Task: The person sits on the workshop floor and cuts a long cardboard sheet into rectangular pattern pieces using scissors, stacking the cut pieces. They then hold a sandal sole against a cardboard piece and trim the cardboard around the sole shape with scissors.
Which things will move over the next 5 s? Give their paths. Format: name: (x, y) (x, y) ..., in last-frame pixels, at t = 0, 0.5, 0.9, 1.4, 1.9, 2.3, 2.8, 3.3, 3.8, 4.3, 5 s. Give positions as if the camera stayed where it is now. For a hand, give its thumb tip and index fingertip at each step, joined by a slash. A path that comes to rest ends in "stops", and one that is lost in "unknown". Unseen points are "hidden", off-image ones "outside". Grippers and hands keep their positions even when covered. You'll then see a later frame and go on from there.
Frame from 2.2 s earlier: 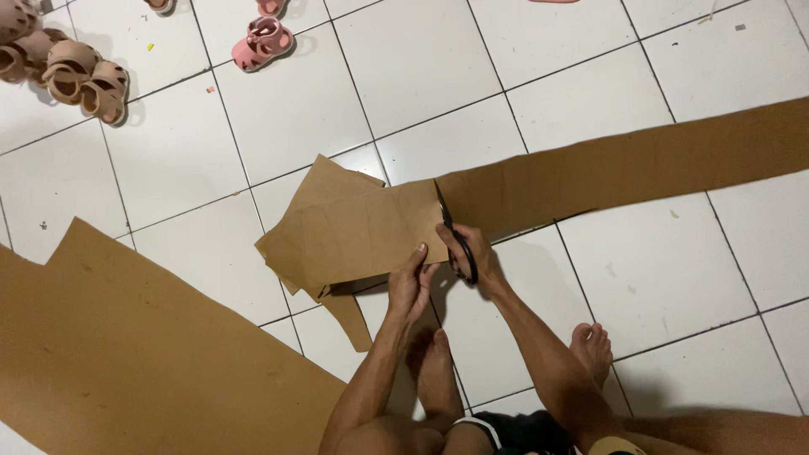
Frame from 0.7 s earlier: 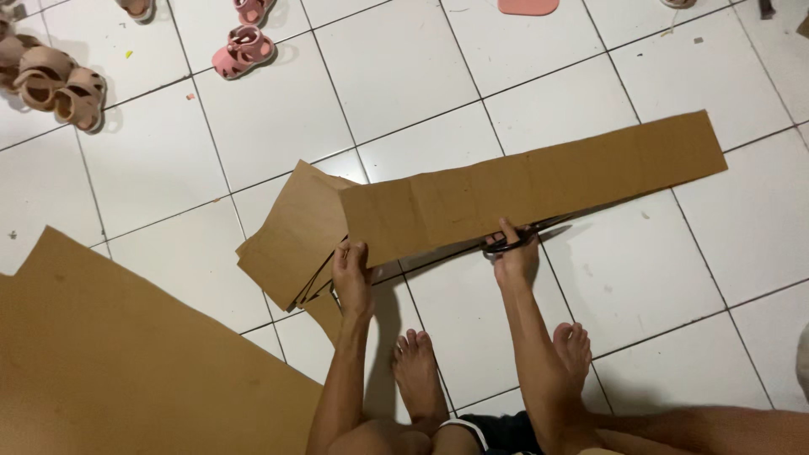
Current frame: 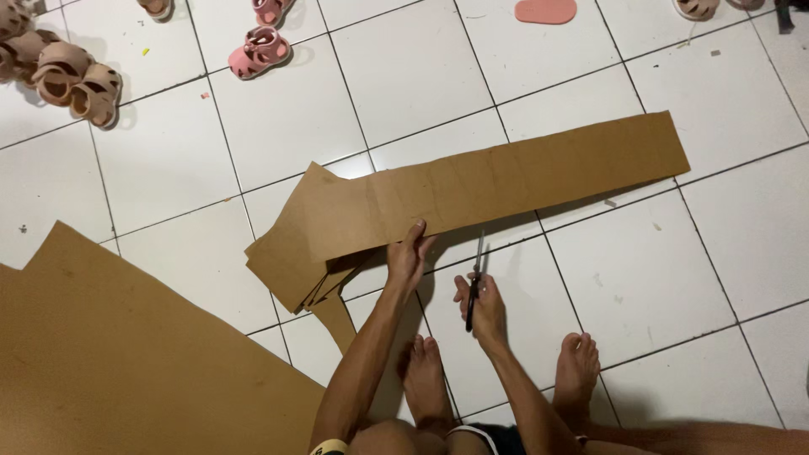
black scissors: (475, 281) (449, 265) (450, 262) (451, 258) (450, 258) (451, 248) (453, 242) (453, 230) (502, 235) (522, 245) (508, 250)
long cardboard strip: (499, 185) (506, 184) (507, 185) (500, 184) (496, 193) (496, 200) (496, 201) (494, 203) (563, 183) (569, 178) (509, 190)
left hand: (419, 220)/(420, 212) (414, 222)/(417, 218) (414, 225)/(419, 224) (415, 229)/(422, 228) (414, 234)/(419, 232) (417, 238)/(422, 239) (415, 244)/(423, 241) (418, 251)/(425, 245) (402, 251)/(411, 248) (459, 230)/(465, 245) (414, 232)/(418, 233)
right hand: (458, 278)/(464, 277) (439, 261)/(439, 287) (438, 256)/(441, 281) (436, 255)/(447, 287) (439, 254)/(442, 272) (440, 242)/(439, 245) (440, 238)/(440, 253) (439, 224)/(435, 232) (491, 228)/(489, 236) (517, 233)/(513, 234) (496, 233)/(507, 235)

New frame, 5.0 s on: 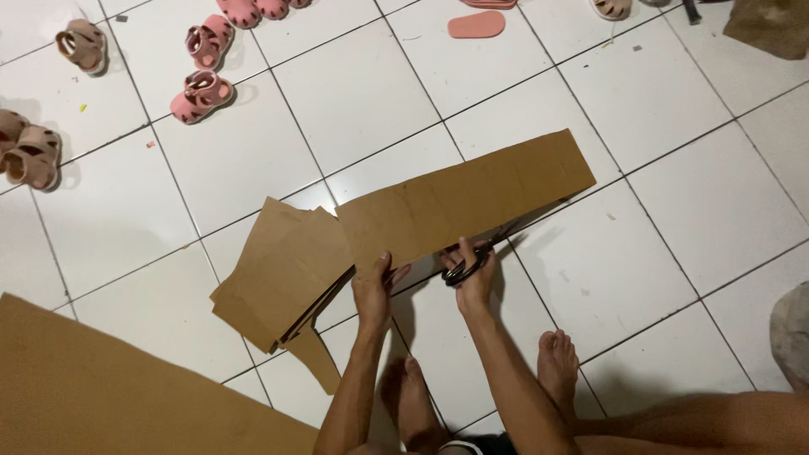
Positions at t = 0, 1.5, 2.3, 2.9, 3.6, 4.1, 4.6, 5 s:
black scissors: (478, 257) (405, 270) (408, 268) (407, 271) (409, 260) (412, 252) (431, 236) (551, 216)
long cardboard strip: (468, 200) (378, 206) (382, 214) (379, 218) (387, 226) (392, 231) (485, 198) (485, 198)
rectangular cardboard piece: hidden hidden hidden hidden hidden hidden (344, 254) (434, 238)
left hand: (383, 252)/(387, 253) (354, 245)/(361, 237) (366, 253)/(372, 245) (361, 254)/(368, 248) (371, 261)/(375, 255) (374, 267)/(375, 257) (382, 270)/(388, 259) (448, 285)/(446, 277)
right hand: (463, 242)/(475, 242) (390, 269)/(392, 275) (395, 262)/(405, 289) (396, 265)/(393, 262) (395, 259)/(402, 274) (399, 250)/(400, 263) (424, 236)/(418, 242) (530, 210)/(543, 215)

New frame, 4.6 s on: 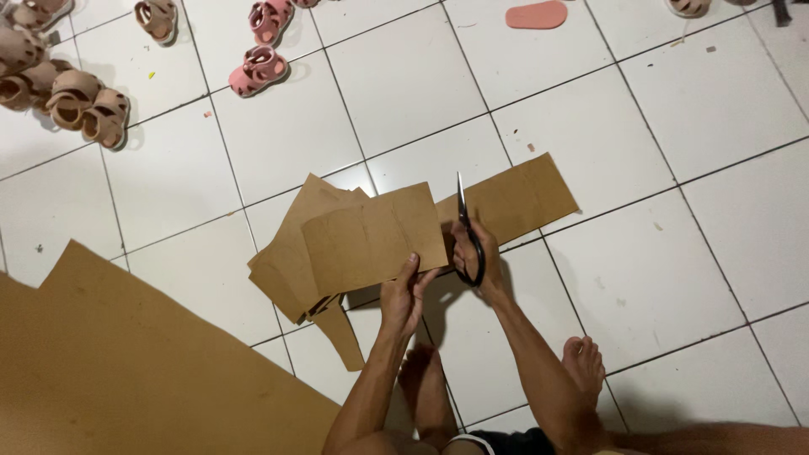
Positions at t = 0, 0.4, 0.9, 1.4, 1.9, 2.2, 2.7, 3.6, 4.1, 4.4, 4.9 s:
black scissors: (465, 227) (592, 221) (570, 246) (564, 228) (398, 276) (384, 255) (413, 234) (764, 321) (731, 333) (600, 292) (650, 290)
long cardboard strip: (518, 200) (518, 200) (543, 179) (538, 194) hidden hidden hidden hidden hidden hidden hidden
stack of cut cardboard pieces: (291, 250) (291, 250) (291, 250) (291, 250) (312, 250) (308, 245) (335, 213) (668, 195) (589, 168) (585, 186) (540, 148)
rectangular cardboard piece: (375, 238) (466, 231) (484, 224) (502, 218) hidden hidden hidden hidden hidden hidden hidden
grey heart-shaped cushion: hidden hidden hidden hidden hidden hidden hidden outside outside (691, 304) (689, 309)
left hand: (412, 256)/(419, 247) (476, 280)/(475, 272) (440, 255)/(420, 241) (445, 260)/(441, 249) (278, 235)/(256, 232) (307, 227)/(291, 242) (352, 248)/(324, 221) (553, 214)/(527, 183) (504, 196)/(476, 176) (496, 215)/(462, 192) (495, 178)/(477, 151)
right hand: (458, 227)/(451, 232) (570, 212)/(583, 219) (559, 230)/(570, 238) (537, 223)/(559, 219) (381, 276)/(392, 273) (368, 253)/(377, 257) (396, 222)/(409, 215) (748, 324)/(774, 316) (724, 337)/(741, 327) (602, 310)/(608, 284) (622, 302)/(656, 282)

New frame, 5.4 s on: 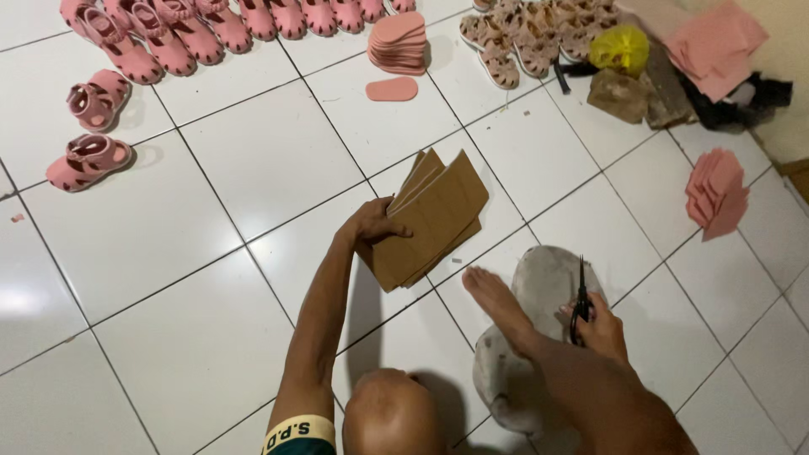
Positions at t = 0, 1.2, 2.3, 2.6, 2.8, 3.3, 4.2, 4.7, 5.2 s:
black scissors: (582, 303) (433, 247) (429, 193) (434, 200) (433, 202) (416, 205) (338, 324) (205, 383) (327, 292)
stack of cut cardboard pieces: (427, 221) (444, 228) stops
grey heart-shaped cushion: (537, 329) (505, 307) hidden hidden hidden hidden hidden hidden hidden
left hand: (409, 238)/(402, 205) (277, 385)/(240, 400) outside outside outside (416, 422)/(397, 413) outside outside (436, 392)/(416, 375)
right hand: (523, 292)/(539, 268) (435, 258)/(425, 250) (463, 195)/(433, 195) (464, 201)/(435, 199) (457, 203)/(428, 202) (453, 199)/(427, 194) (348, 339)/(325, 324) (230, 410)/(197, 418) (324, 303)/(309, 283)

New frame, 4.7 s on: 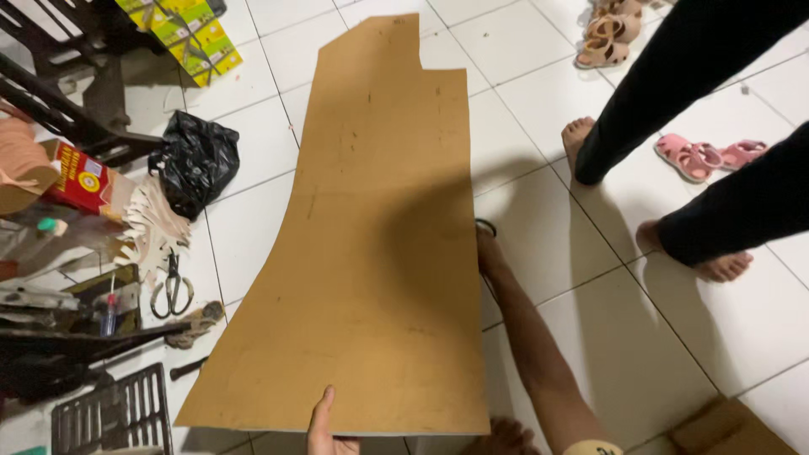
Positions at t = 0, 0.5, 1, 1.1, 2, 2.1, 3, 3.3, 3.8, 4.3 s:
black scissors: (485, 230) (552, 335) (518, 334) (515, 334) (532, 307) (535, 310) (502, 341) (502, 348) (503, 365) (505, 370)
large cardboard sheet: (373, 240) (397, 269) (394, 267) (397, 268) (351, 293) stops
yellow banana-shaped pieces: (255, 373) (255, 373) (255, 373) (255, 373) (269, 344) (272, 340) (210, 441) (267, 429) (267, 429) (245, 409)
wooden-handled hammer: (212, 391) (212, 391) (212, 391) (212, 391) (212, 391) (212, 391) (212, 391) (218, 372) (219, 361) (211, 364)
left hand: (326, 388)/(335, 375) (443, 439)/(454, 420) (330, 323)/(302, 321) (332, 320)/(307, 327) (281, 323)/(251, 336) (278, 324)/(260, 332) (199, 380)/(203, 386) (267, 371)/(219, 353) (237, 357)/(218, 367) (261, 394)/(229, 402)
right hand: (461, 246)/(460, 225) (542, 330)/(560, 318) (500, 330)/(520, 324) (492, 333)/(520, 324) (507, 307)/(532, 292) (511, 309)/(537, 293) (486, 351)/(501, 332) (487, 354)/(502, 337) (491, 374)/(503, 358) (493, 379)/(505, 362)

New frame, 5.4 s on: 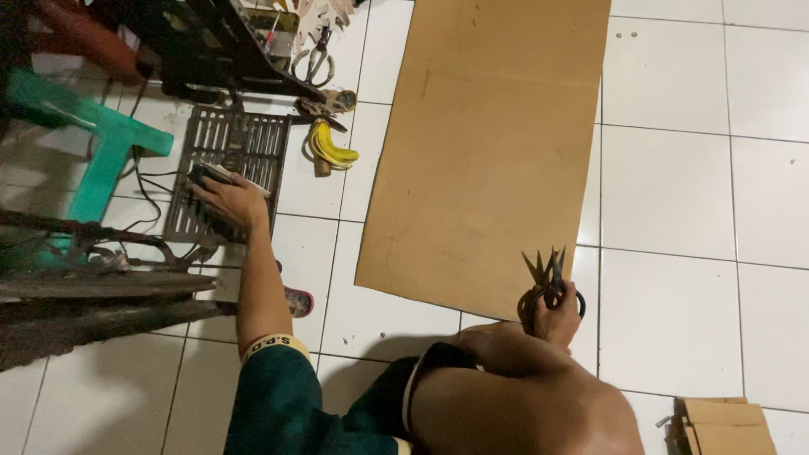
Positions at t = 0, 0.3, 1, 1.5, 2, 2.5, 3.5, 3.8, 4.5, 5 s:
black scissors: (556, 287) (555, 287) (517, 236) (545, 245) (514, 264) (603, 396) (607, 402) (596, 408) (595, 406) outside
stack of cut cardboard pieces: (726, 427) (726, 427) (726, 427) (726, 427) (726, 427) (726, 427) (726, 427) (726, 427) (726, 427) outside
beige flat pad: (234, 178) (219, 182) (211, 203) (211, 203) hidden hidden hidden hidden hidden hidden
left hand: (230, 166)/(190, 170) (196, 178)/(171, 184) (498, 226)/(502, 235) (501, 233)/(503, 232) (359, 162)/(313, 143) (573, 300)/(581, 293) (621, 309)/(636, 309) (641, 376)/(652, 374) (641, 363)/(657, 360) (701, 445)/(742, 407)
right hand: (540, 288)/(556, 284) (539, 287)/(557, 280) (501, 238)/(516, 222) (528, 240)/(539, 235) (500, 254)/(511, 247) (606, 386)/(600, 378) (595, 387)/(622, 396) (585, 395)/(603, 406) (589, 393)/(594, 402) (629, 451)/(620, 452)

